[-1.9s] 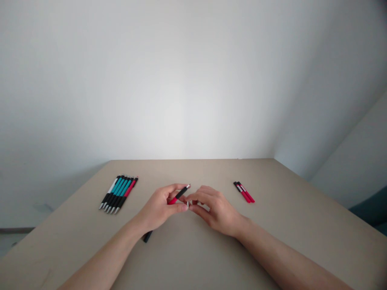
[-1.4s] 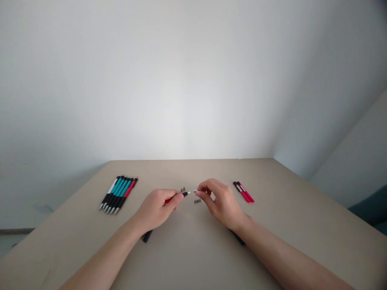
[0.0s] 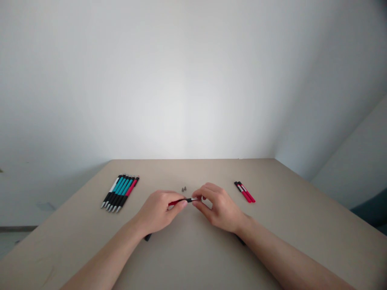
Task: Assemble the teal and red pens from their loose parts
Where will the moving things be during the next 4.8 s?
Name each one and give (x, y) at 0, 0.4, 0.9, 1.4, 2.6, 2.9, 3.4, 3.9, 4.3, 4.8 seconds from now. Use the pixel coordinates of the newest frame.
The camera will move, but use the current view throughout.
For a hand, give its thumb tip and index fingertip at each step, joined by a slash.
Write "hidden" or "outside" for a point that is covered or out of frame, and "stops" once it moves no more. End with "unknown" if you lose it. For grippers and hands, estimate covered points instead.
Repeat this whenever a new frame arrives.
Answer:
red pen with black grip: (177, 202) (176, 203) (176, 203) (176, 203) (186, 192) (185, 189) stops
left hand: (186, 202)/(185, 210) (186, 202)/(186, 209) (186, 203)/(184, 211) (186, 202)/(184, 211) (177, 187)/(170, 202) (171, 180)/(165, 199) (173, 183)/(169, 194) (173, 182)/(174, 190) (175, 185)/(176, 187) (174, 186)/(173, 185)
right hand: (195, 202)/(194, 202) (195, 203)/(194, 203) (195, 203)/(193, 205) (195, 204)/(193, 203) (203, 192)/(206, 200) (204, 191)/(206, 199) (207, 189)/(219, 204) (207, 188)/(216, 203) (208, 188)/(221, 203) (208, 187)/(221, 202)

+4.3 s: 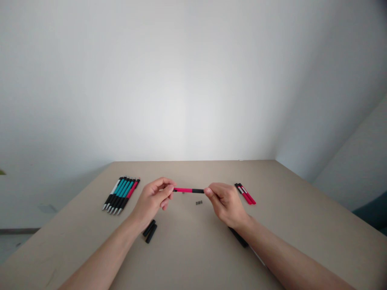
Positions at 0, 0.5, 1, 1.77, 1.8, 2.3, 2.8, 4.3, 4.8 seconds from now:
red pen with black grip: (187, 190) (187, 189) (181, 190) (178, 198) (178, 198) (184, 199) (188, 208) (141, 187) (137, 186)
left hand: (174, 186)/(175, 187) (174, 187)/(173, 186) (171, 183)/(168, 180) (174, 186)/(166, 181) (174, 187)/(166, 181) (180, 198)/(181, 196) (186, 207)/(190, 207) (144, 189)/(141, 193) (139, 186)/(134, 189)
right hand: (206, 189)/(219, 203) (206, 188)/(219, 202) (196, 199)/(205, 214) (190, 217)/(195, 224) (190, 217)/(195, 224) (190, 208)/(192, 209) (192, 200)/(189, 199) (200, 201)/(195, 204) (199, 202)/(195, 206)

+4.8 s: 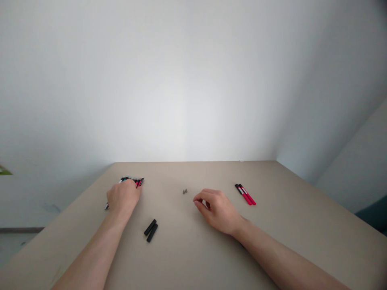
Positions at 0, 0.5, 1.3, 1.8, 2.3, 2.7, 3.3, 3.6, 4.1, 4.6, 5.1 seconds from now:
red upper pen barrel with clip: (243, 194) (243, 194) (243, 194) (243, 194) (243, 194) (243, 194) (243, 194) (235, 195) (219, 197) (200, 199) (186, 200)
left hand: (140, 186)/(136, 189) (139, 185)/(135, 185) (138, 183)/(134, 179) (137, 183)/(133, 179) (138, 183)/(133, 179) (139, 183)/(134, 179) (141, 185)/(132, 180) (146, 180)/(143, 173) (167, 190)/(171, 191) (178, 199)/(180, 186) (181, 202)/(182, 206)
right hand: (199, 202)/(195, 206) (199, 202)/(196, 206) (203, 196)/(199, 200) (211, 188)/(207, 192) (210, 190)/(206, 194) (210, 189)/(206, 194) (214, 188)/(212, 192) (237, 193)/(232, 187) (236, 192)/(230, 190) (200, 199)/(190, 188) (193, 204)/(186, 200)

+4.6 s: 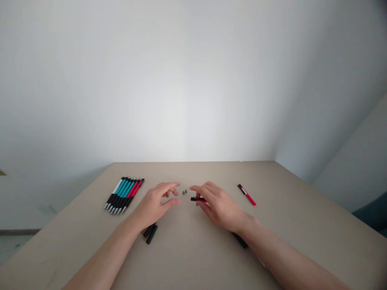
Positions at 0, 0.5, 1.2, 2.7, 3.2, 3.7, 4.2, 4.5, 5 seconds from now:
red upper pen barrel with clip: (201, 200) (187, 201) (181, 196) (182, 198) (183, 199) (186, 202) (180, 194) stops
white ink refill: hidden hidden hidden (237, 221) (232, 219) (207, 202) (207, 188) (205, 192) (208, 186)
white ink refill: hidden hidden hidden (245, 227) (248, 232) (240, 226) (232, 221) stops
left hand: (179, 200)/(180, 187) (181, 203)/(182, 207) (174, 196)/(178, 198) (174, 197)/(178, 199) (176, 199)/(180, 200) (179, 201)/(182, 203) (173, 195)/(179, 195) stops
right hand: (201, 200)/(191, 189) (194, 205)/(187, 201) (210, 196)/(208, 200) (228, 210)/(226, 214) (216, 203)/(212, 206) (204, 203)/(203, 206) (210, 193)/(206, 190) (206, 193)/(202, 193) (211, 192)/(206, 192)

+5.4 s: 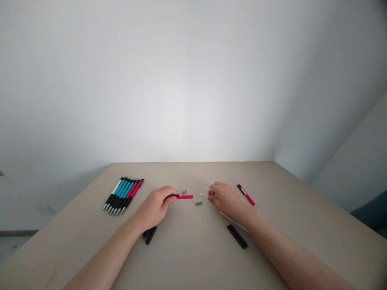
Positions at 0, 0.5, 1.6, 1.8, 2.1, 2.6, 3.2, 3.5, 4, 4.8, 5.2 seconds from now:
red upper pen barrel with clip: (180, 197) (180, 198) (183, 199) (182, 198) (181, 198) (184, 201) (173, 186) (171, 185) (173, 189) (175, 192) (176, 192)
white ink refill: (209, 190) (203, 191) (205, 198) (205, 195) (202, 191) (199, 199) (176, 166) (168, 168) (176, 175) (180, 180) (182, 180)
small white plastic click piece: (209, 197) (200, 194) (195, 198) hidden hidden hidden hidden hidden hidden hidden hidden
left hand: (174, 197)/(180, 199) (174, 198)/(180, 199) (176, 198)/(180, 203) (176, 198)/(179, 205) (176, 198)/(178, 204) (178, 202)/(181, 205) (172, 190)/(174, 194) (171, 189)/(172, 189) (174, 192)/(174, 191) (176, 195)/(176, 197) (176, 196)/(177, 198)
right hand: (211, 196)/(212, 198) (203, 195)/(200, 195) (194, 200)/(193, 199) (195, 201)/(194, 192) (206, 194)/(195, 186) (205, 203)/(192, 196) (204, 210)/(190, 211) (206, 196)/(195, 196) (201, 207)/(197, 210) (198, 207)/(196, 210) (198, 202)/(194, 205)

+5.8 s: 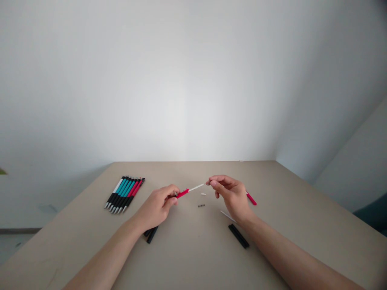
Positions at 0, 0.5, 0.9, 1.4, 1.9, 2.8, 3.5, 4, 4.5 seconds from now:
white ink refill: (193, 188) (194, 189) (194, 190) (195, 189) (194, 189) (183, 178) (187, 183) (188, 183) (192, 190)
small metal spring: (208, 183) (208, 184) (208, 183) (207, 184) (206, 184) (187, 171) (193, 177) (194, 177) (200, 187)
black lower pen barrel: (240, 235) (240, 235) (240, 235) (240, 235) (240, 235) (240, 235) (227, 228) (225, 252) (208, 211)
black lower pen barrel: (238, 237) (238, 237) (238, 237) (238, 237) (238, 237) (238, 237) (231, 244) hidden hidden
right hand: (210, 182)/(208, 182) (209, 182)/(208, 182) (211, 182)/(209, 182) (210, 183)/(207, 183) (208, 184)/(207, 184) (232, 216)/(236, 219) (229, 221)/(230, 225) (228, 238)/(228, 232) (215, 216)/(213, 216)

